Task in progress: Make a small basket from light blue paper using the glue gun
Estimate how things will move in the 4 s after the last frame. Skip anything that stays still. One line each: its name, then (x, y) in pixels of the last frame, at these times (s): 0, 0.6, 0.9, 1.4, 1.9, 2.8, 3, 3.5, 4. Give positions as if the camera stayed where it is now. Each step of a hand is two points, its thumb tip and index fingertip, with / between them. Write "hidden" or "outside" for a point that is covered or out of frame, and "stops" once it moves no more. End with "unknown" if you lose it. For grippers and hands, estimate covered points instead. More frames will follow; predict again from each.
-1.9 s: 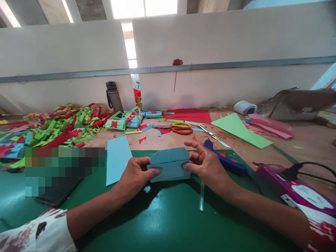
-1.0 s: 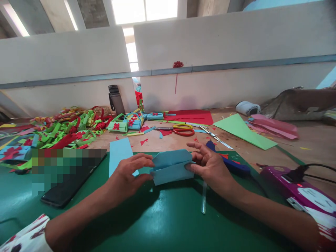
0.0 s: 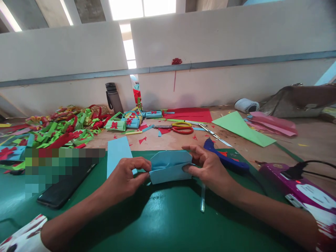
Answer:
folded light blue paper basket: (171, 167) (168, 168) (167, 173) (167, 172) (164, 168) (170, 159) (169, 162) (171, 168) (166, 170)
left hand: (150, 173)/(153, 177) (161, 173)/(163, 160) (162, 177)/(159, 182) (164, 173)/(163, 179) (164, 168)/(162, 167) (165, 171)/(165, 166) (165, 174)/(162, 174) (161, 174)/(165, 161) (162, 173)/(162, 157)
right hand: (185, 167)/(181, 149) (182, 169)/(177, 150) (183, 171)/(176, 152) (180, 172)/(176, 154) (180, 171)/(183, 171) (184, 157)/(188, 163) (184, 160)/(186, 164) (182, 169)/(182, 161) (185, 174)/(182, 157)

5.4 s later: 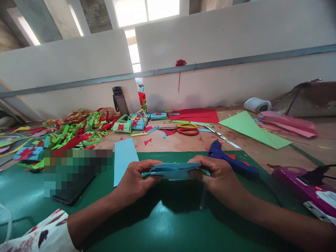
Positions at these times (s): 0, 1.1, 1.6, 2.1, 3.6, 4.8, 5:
folded light blue paper basket: (175, 170) (173, 171) (172, 170) (171, 169) stops
left hand: (162, 176)/(165, 168) (168, 169)/(163, 181) (167, 166)/(160, 181) (163, 161)/(162, 174) (166, 164)/(167, 174) (162, 162)/(166, 169) (169, 172)/(168, 174)
right hand: (189, 170)/(188, 173) (188, 174)/(188, 174) (188, 167)/(182, 160) (186, 176)/(185, 177) unknown

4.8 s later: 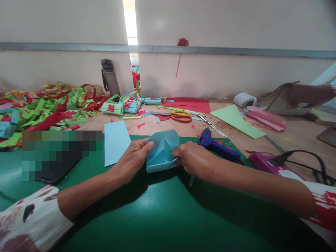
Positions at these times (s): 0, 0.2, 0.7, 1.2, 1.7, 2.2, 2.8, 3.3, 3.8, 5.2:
folded light blue paper basket: (162, 150) (164, 150) (166, 151) (167, 152) (168, 152) (167, 154) (168, 155) (169, 156) (169, 157) (172, 153)
left hand: (159, 143)/(162, 150) (167, 152)/(164, 155) (166, 152)/(163, 156) (167, 150)/(162, 158) (168, 152)/(164, 158) (165, 149)/(160, 157) (169, 151)/(169, 152) (168, 152)/(160, 164) (169, 157)/(163, 164) (167, 156)/(164, 161)
right hand: (183, 162)/(181, 167) (183, 163)/(180, 167) (187, 152)/(184, 147) (185, 152)/(186, 155) (179, 149)/(176, 131) (183, 149)/(173, 139) (182, 151)/(173, 148) (181, 154)/(173, 155) (181, 153)/(178, 158) (180, 154)/(180, 157)

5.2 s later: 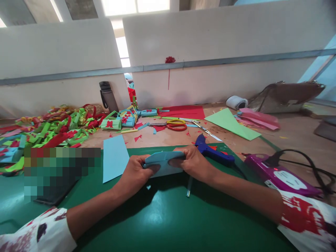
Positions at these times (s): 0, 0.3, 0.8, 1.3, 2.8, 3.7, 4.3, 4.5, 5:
folded light blue paper basket: (165, 163) (166, 162) (166, 162) (164, 158) (167, 172) (165, 183) (162, 186) (156, 182) (164, 187)
left hand: (161, 167)/(158, 172) (162, 164)/(163, 166) (163, 162)/(163, 164) (161, 159)/(160, 159) (162, 164)/(163, 163) (145, 179)/(153, 181) (159, 176)/(157, 182) (154, 173)/(152, 180) (161, 177)/(160, 184)
right hand: (172, 164)/(173, 167) (173, 164)/(172, 167) (174, 165)/(173, 167) (175, 162)/(172, 162) (173, 165)/(166, 165) (178, 175)/(172, 177) (181, 177)/(169, 182) (175, 176)/(167, 178) (169, 178)/(168, 184)

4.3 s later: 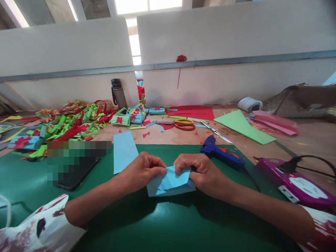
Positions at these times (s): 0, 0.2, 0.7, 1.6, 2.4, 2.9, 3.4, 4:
folded light blue paper basket: (171, 181) (166, 178) (173, 183) (170, 185) (177, 180) (178, 177) (182, 174) (178, 178)
left hand: (169, 171)/(166, 178) (164, 169)/(162, 175) (171, 173)/(169, 180) (169, 175)/(163, 184) (175, 171)/(179, 174) (168, 170)/(171, 173) (165, 169)/(166, 173) (173, 170)/(178, 175)
right hand: (191, 175)/(178, 178) (185, 173)/(177, 175) (179, 174)/(177, 180) (190, 172)/(194, 179) (180, 170)/(182, 176) (187, 167)/(190, 175) (193, 162)/(196, 170) (183, 167)/(181, 174)

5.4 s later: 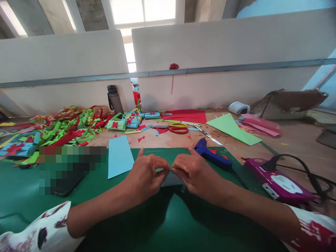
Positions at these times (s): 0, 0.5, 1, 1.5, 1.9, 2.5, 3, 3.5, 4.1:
folded light blue paper basket: (172, 178) (169, 159) (171, 154) (172, 155) (173, 159) (166, 162) (170, 161) (171, 164) (174, 171)
left hand: (165, 173)/(172, 177) (151, 150)/(155, 153) (151, 152)/(149, 157) (153, 157)/(152, 158) (157, 159)/(154, 162) (159, 155)/(163, 156) (163, 168)/(163, 159) (163, 172)/(167, 164) (166, 185)/(170, 188)
right hand: (174, 168)/(177, 176) (180, 150)/(187, 160) (183, 144)/(187, 155) (184, 145)/(186, 155) (183, 145)/(183, 155) (177, 159)/(173, 154) (180, 149)/(186, 162) (177, 152)/(174, 157) (175, 157)/(172, 150)

